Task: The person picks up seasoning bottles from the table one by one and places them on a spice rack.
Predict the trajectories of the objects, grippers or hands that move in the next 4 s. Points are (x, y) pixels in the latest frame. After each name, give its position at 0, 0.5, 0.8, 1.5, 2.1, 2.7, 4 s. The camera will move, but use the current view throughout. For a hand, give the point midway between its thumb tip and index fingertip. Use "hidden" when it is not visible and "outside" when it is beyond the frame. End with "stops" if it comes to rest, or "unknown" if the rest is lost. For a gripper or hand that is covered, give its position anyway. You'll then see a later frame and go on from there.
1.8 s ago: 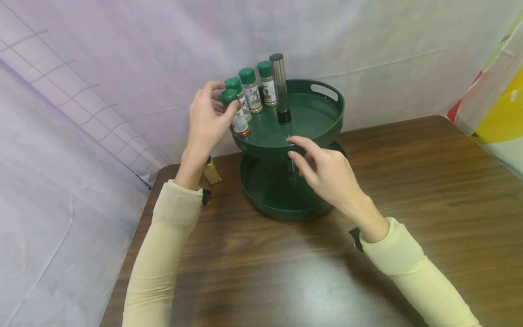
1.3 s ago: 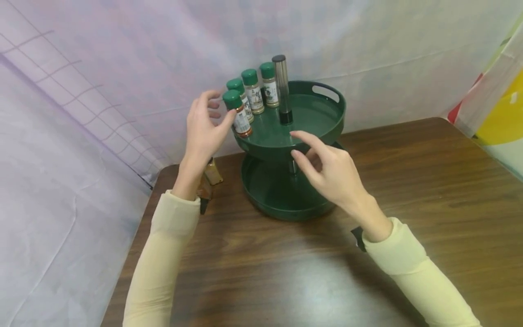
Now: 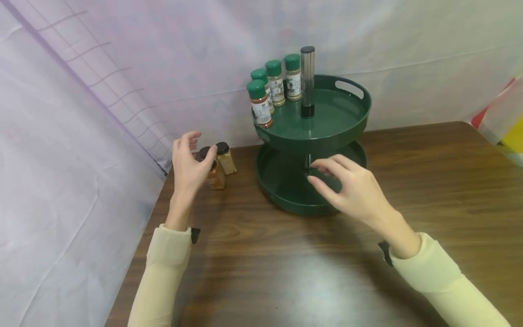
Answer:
black-capped jar of orange spice: (216, 178) (216, 178) (216, 178) (215, 176) (216, 176) (212, 178) (236, 158)
left hand: (206, 141) (204, 155) (206, 159) (209, 162) (208, 161) (203, 163) (225, 149)
right hand: (309, 174) (309, 185) (307, 188) (311, 200) (314, 207) stops

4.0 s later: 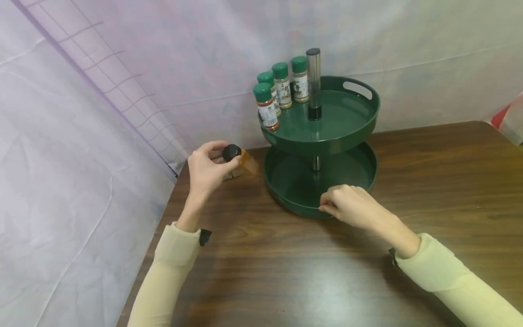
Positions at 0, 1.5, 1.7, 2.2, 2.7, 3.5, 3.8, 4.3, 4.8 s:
black-capped jar of orange spice: (243, 161) (273, 161) stops
left hand: (232, 151) (267, 150) (268, 151) (271, 152) (272, 151) (256, 154) (245, 154) (224, 157) (218, 158)
right hand: (320, 210) (316, 211) (315, 211) (315, 210) (315, 210) (323, 210) (325, 211) (330, 210) (335, 208)

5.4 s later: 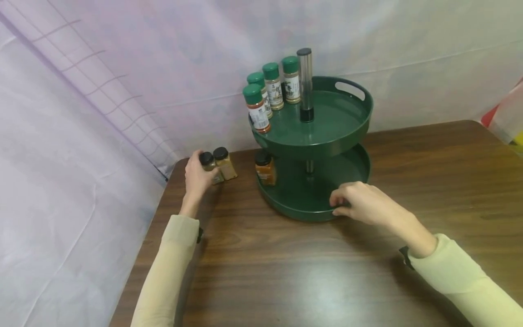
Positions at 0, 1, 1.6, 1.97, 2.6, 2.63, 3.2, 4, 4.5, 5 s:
black-capped jar of greenish spice: (211, 167) (212, 174) (209, 178) (214, 176) (230, 172) (230, 172) (249, 171) (266, 169) (265, 174) (266, 175)
left hand: (209, 159) (208, 165) (205, 167) (211, 165) (226, 162) (227, 162) (245, 161) (262, 161) (262, 165) (263, 167)
right hand: (331, 212) (328, 213) (326, 214) (325, 215) (321, 216) (321, 216) (317, 218) (310, 217) stops

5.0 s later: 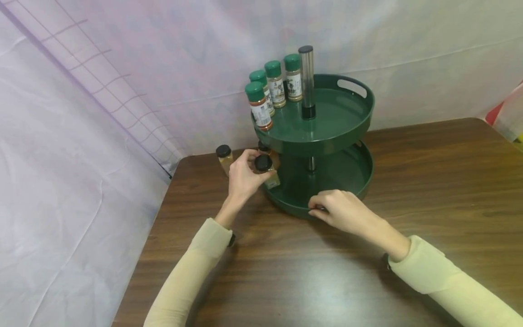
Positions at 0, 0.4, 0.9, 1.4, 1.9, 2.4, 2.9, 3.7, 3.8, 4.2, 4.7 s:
left hand: (265, 163) (267, 163) (268, 163) (261, 165) (250, 168) (232, 159) (224, 155) (226, 152) (226, 153) (225, 154) (221, 155)

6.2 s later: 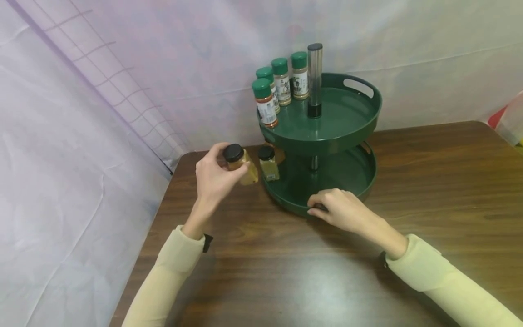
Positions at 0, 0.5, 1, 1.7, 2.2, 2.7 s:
black-capped jar of tan spice: (242, 164) (259, 169) (271, 168) (276, 172) (278, 176) (279, 177)
left hand: (238, 155) (257, 159) (269, 160) (274, 164) (277, 168) (278, 169)

